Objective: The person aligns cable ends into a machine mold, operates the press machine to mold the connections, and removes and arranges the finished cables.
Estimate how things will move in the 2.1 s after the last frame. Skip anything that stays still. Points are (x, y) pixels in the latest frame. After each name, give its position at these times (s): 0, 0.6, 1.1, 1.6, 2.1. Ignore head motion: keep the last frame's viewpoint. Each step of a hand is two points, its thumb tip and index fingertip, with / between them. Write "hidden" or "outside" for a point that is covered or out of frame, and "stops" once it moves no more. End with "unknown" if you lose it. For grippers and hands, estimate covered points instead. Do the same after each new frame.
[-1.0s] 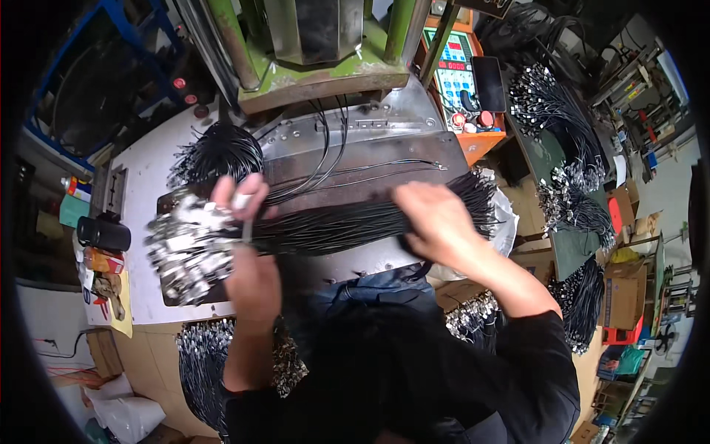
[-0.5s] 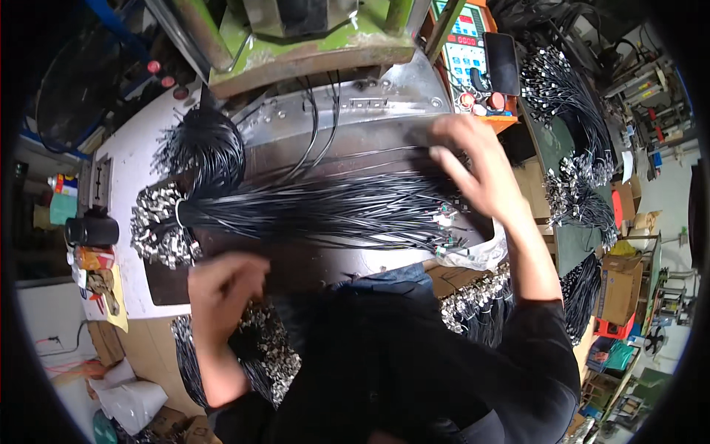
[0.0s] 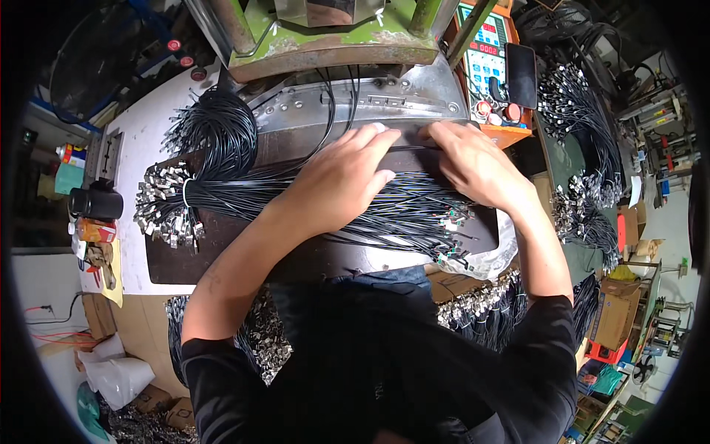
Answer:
loose pair of thin black cables: (397, 153) (397, 170) (412, 143) (385, 143) (351, 122)
left hand: (384, 165)/(388, 152) (396, 168)/(389, 166) (401, 150)/(405, 153) (377, 122)/(398, 114) (356, 129)/(362, 129)
right hand: (445, 158)/(439, 145) (441, 173)/(431, 141) (436, 150)/(433, 118) (373, 150)/(362, 142) (394, 122)/(390, 105)

